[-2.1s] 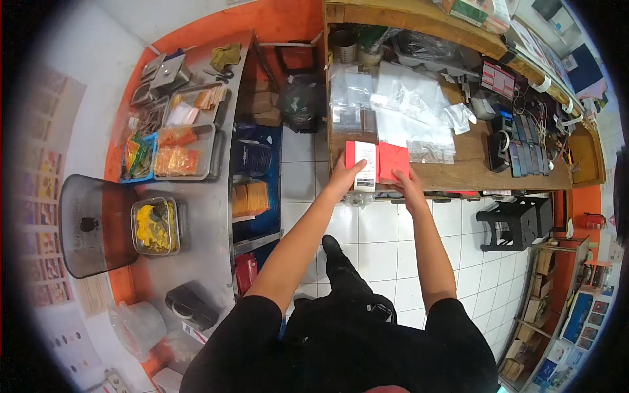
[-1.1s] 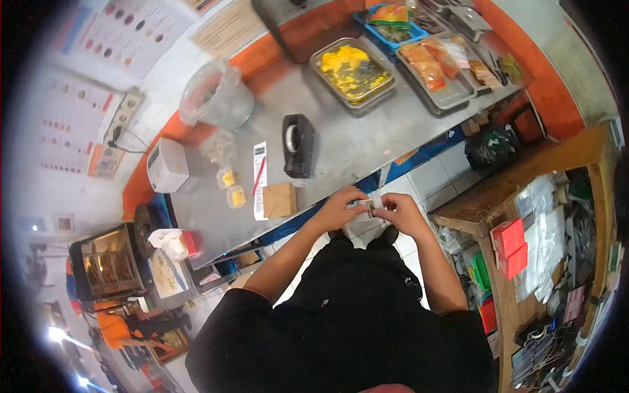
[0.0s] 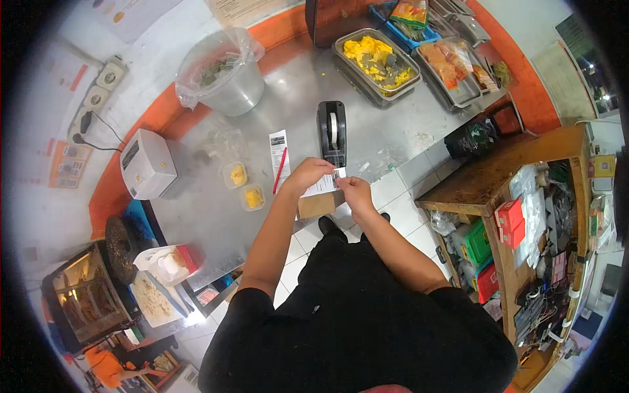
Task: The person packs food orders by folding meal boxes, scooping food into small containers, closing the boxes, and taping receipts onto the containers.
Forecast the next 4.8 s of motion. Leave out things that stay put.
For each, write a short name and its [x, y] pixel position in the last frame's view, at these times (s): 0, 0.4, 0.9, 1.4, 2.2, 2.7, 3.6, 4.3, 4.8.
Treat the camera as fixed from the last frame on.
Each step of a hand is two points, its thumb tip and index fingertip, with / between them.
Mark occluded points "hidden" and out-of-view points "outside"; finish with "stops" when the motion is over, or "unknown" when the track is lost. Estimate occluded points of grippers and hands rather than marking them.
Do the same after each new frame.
short white receipt: [325, 182] [335, 178] [365, 172] [396, 165] [502, 215] [515, 216] [510, 209] stops
brown paper packet: [316, 204] [316, 204] [316, 204] [316, 204] [316, 204] [316, 204] [477, 206] [526, 230] [526, 229]
left hand: [334, 169]/[335, 171] [337, 168]/[330, 172] [326, 165]/[318, 167] [403, 159]/[397, 157] [515, 203]/[512, 195] [445, 187]/[445, 183] [462, 215]/[473, 172] [455, 199]/[459, 176] [289, 169]/[283, 166]
right hand: [338, 180]/[337, 185] [339, 182]/[340, 187] [338, 178]/[340, 182] [395, 176]/[392, 177] [516, 222]/[518, 229] [508, 208]/[509, 206] [481, 214]/[479, 201] [524, 239]/[521, 240] [512, 244]/[509, 247]

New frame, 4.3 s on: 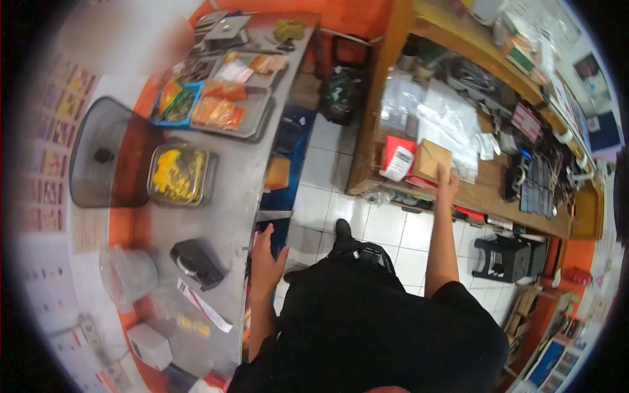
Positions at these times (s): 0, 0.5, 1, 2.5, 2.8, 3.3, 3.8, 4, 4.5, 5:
small cup of scrambled egg: [202, 329] [202, 329] [205, 334] [207, 365] [197, 360] [210, 361] [184, 346] [206, 328] [232, 308] [253, 296]
small cup of scrambled egg: [185, 321] [185, 321] [185, 321] [206, 354] [196, 349] [209, 350] [188, 332] [215, 316] hidden hidden
green sauce sachet: hidden hidden hidden hidden hidden [109, 270] [178, 299] [220, 303] hidden hidden
left hand: [286, 249]/[271, 227] [187, 316]/[183, 316] [207, 333]/[198, 338] [203, 370]/[201, 361] [193, 366]/[191, 357] [207, 366]/[205, 358] [181, 354]/[176, 339] [204, 338]/[200, 320] [228, 315]/[225, 301] [251, 299]/[247, 284]
right hand: [441, 167]/[443, 167] [428, 190]/[430, 192] [195, 327]/[188, 320] [115, 265]/[112, 262] [117, 258]/[112, 255] [105, 267]/[106, 262] [177, 297]/[175, 290] [223, 304]/[221, 301] [243, 297]/[240, 294] [253, 310]/[253, 283]

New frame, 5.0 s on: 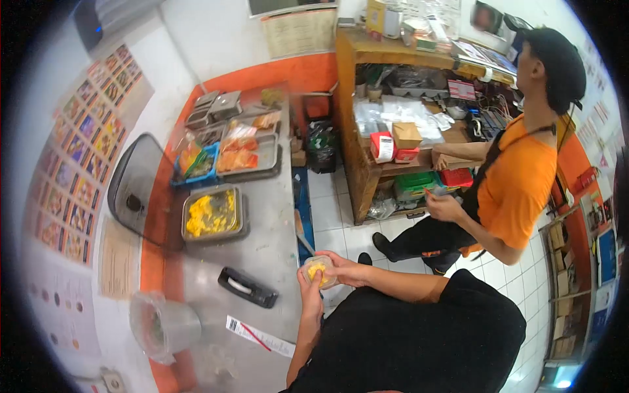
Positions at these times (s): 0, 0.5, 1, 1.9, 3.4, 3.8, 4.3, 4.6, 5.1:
small cup of scrambled egg: [317, 271] [411, 168] [462, 162] [461, 125] [478, 111] [480, 112] [479, 110] [479, 112] [489, 106]
plastic bag of packed boxes: [425, 31] [425, 31] [425, 31] [425, 31] [486, 40] [502, 51] [509, 52] stops
left hand: [317, 271]/[309, 263] [393, 187]/[383, 182] [452, 181]/[445, 181] [454, 140]/[452, 145] [459, 129]/[452, 133] [457, 131]/[451, 134] [457, 128]/[448, 131] [458, 130]/[446, 134] [461, 129]/[450, 125]
right hand: [325, 269]/[315, 256] [397, 192]/[393, 181] [451, 184]/[452, 179] [455, 141]/[454, 143] [487, 23]/[489, 25] [505, 39]/[505, 39] [504, 75]/[503, 72] [491, 136]/[489, 132] [488, 153]/[488, 154]

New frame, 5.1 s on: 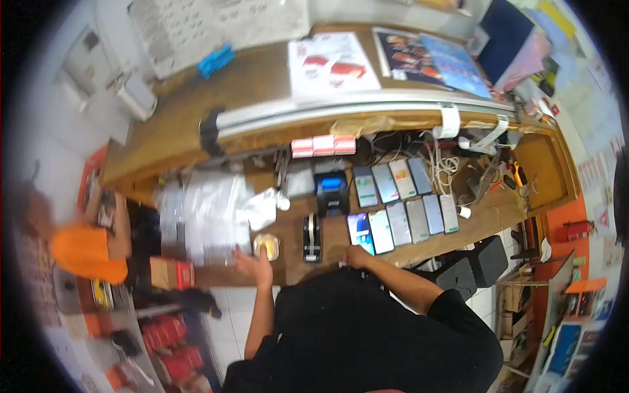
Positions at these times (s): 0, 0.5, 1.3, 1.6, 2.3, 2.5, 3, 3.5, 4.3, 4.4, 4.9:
long order receipt: [328, 229] [339, 230] [314, 160] [317, 169] [318, 170] [313, 156] [318, 124] [328, 123] [314, 124] [318, 123] [324, 124]
left hand: [263, 246]/[236, 245] [338, 232]/[337, 221] [302, 114]/[294, 99] [305, 120]/[309, 111] [311, 128]/[302, 113] [307, 132]/[299, 116] [321, 135]/[316, 117] [331, 132]/[324, 112] [324, 136]/[310, 113] [325, 138]/[312, 113] [248, 313]/[246, 305]
right hand: [345, 261]/[346, 261] [339, 218]/[343, 209] [330, 209]/[328, 198] [332, 222]/[330, 212] [334, 228]/[335, 214] [344, 219]/[350, 202] [352, 223]/[355, 212] [362, 227]/[361, 217] [358, 229]/[357, 221] [356, 230]/[355, 222] [279, 244]/[276, 239]

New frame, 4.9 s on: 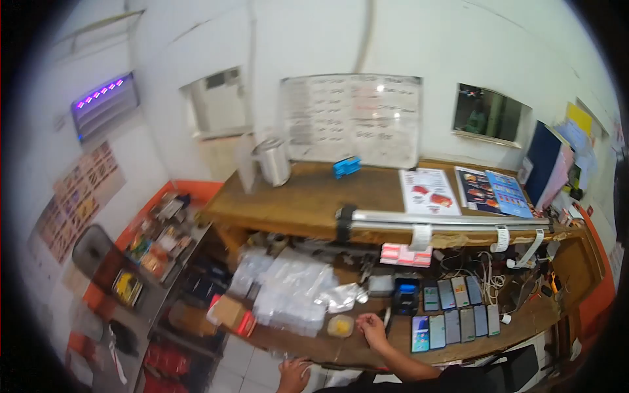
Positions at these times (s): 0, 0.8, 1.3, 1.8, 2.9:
left hand: [310, 372]/[312, 364] outside outside unknown
right hand: [361, 322]/[360, 317] outside [120, 377]/[121, 375] [121, 378]/[118, 370] outside

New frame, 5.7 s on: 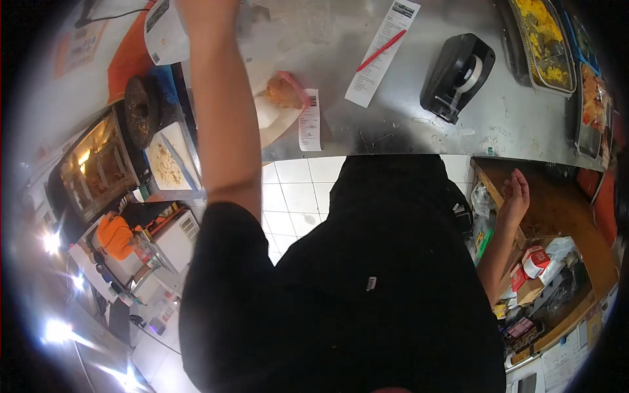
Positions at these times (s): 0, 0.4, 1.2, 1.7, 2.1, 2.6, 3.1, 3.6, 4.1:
clear bag of red sauce: hidden hidden hidden hidden hidden hidden hidden [519, 126] [320, 98]
left hand: outside [250, 111]/[240, 106] [377, 153]/[359, 151] [408, 215]/[395, 213] [413, 198]/[404, 191] [414, 207]/[406, 202] [518, 129]/[516, 124] [515, 149]/[510, 126] [359, 106]/[331, 96]

